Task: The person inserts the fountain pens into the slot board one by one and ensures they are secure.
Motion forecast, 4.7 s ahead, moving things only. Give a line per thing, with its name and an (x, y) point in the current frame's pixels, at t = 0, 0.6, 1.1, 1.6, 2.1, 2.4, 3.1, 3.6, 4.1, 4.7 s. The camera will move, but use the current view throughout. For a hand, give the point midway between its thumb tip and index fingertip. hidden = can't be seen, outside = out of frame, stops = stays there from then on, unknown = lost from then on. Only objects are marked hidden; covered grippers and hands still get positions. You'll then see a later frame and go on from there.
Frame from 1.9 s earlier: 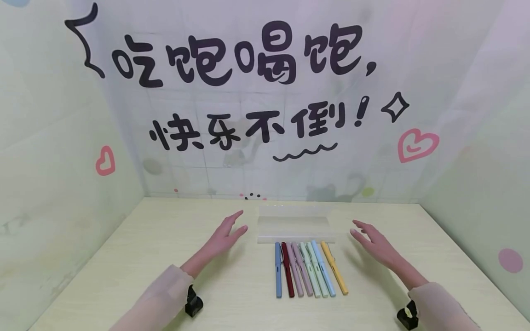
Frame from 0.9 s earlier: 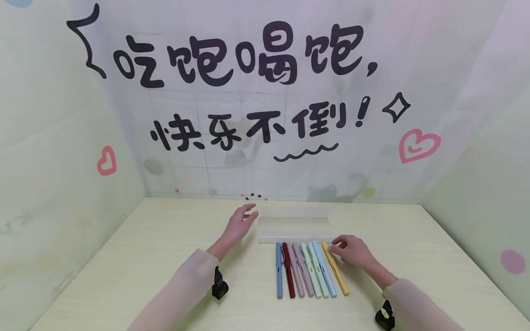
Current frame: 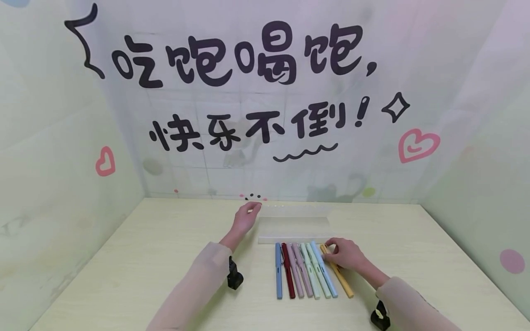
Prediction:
yellow fountain pen: (336, 269) (336, 269) (337, 271) (341, 272) (341, 253) (341, 238) (341, 212) (334, 210) (331, 213) (331, 214)
right hand: (316, 251) (315, 250) (315, 249) (319, 248) (323, 226) (327, 213) (331, 189) (326, 191) (323, 196) (322, 195)

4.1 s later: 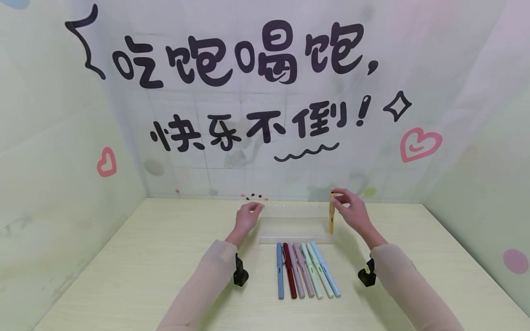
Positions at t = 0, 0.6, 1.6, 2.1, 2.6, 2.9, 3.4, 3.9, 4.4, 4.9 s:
light blue fountain pen: (325, 268) (325, 268) (325, 268) (325, 268) (325, 268) (325, 268) (325, 268) (327, 271) (338, 269) (340, 269)
right hand: (324, 195) (323, 195) (322, 194) (322, 194) (325, 192) (328, 197) (308, 236) (308, 247) stops

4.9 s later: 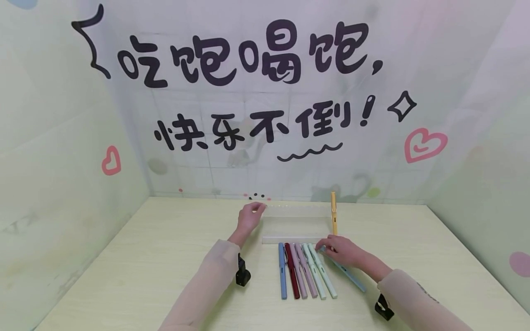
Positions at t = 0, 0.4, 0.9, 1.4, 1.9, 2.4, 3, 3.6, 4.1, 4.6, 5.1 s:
light blue fountain pen: (343, 269) (341, 270) (340, 264) (339, 252) (339, 239) (338, 222) (334, 210) (329, 212) stops
right hand: (314, 248) (315, 248) (317, 237) (322, 225) (325, 211) (326, 196) (325, 185) (322, 190) (320, 194) stops

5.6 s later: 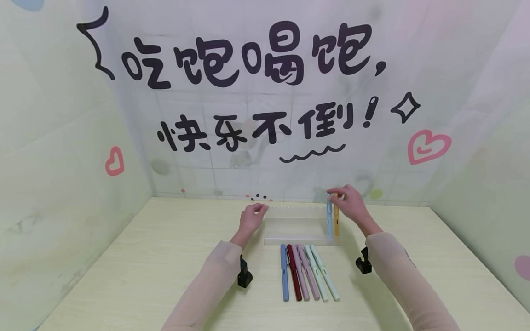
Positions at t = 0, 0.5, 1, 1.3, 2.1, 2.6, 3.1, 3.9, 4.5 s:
right hand: (321, 194) (320, 194) (321, 194) (321, 194) (325, 192) (317, 216) (311, 244) (308, 251) (311, 253)

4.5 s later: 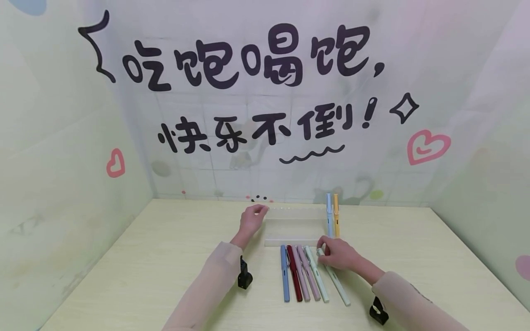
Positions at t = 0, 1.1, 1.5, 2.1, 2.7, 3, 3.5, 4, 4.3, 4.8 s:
mint green fountain pen: (334, 276) (333, 254) (332, 241) (331, 220) (328, 212) (326, 212) (324, 216) stops
right hand: (311, 253) (320, 225) (321, 211) (324, 194) (323, 191) (321, 192) (319, 199) (317, 199) stops

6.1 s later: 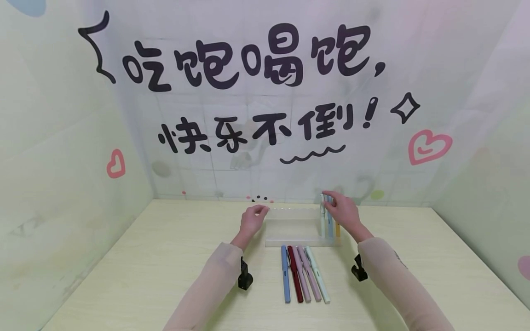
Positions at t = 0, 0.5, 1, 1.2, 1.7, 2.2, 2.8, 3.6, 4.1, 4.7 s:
mint green fountain pen: (318, 274) (318, 274) (318, 274) (318, 274) (318, 274) (319, 275) (321, 278) (323, 280) (322, 271) (324, 257)
right hand: (314, 197) (316, 197) (314, 216) (311, 227) (301, 245) (299, 251) (302, 253) (306, 253) (309, 242) (312, 229)

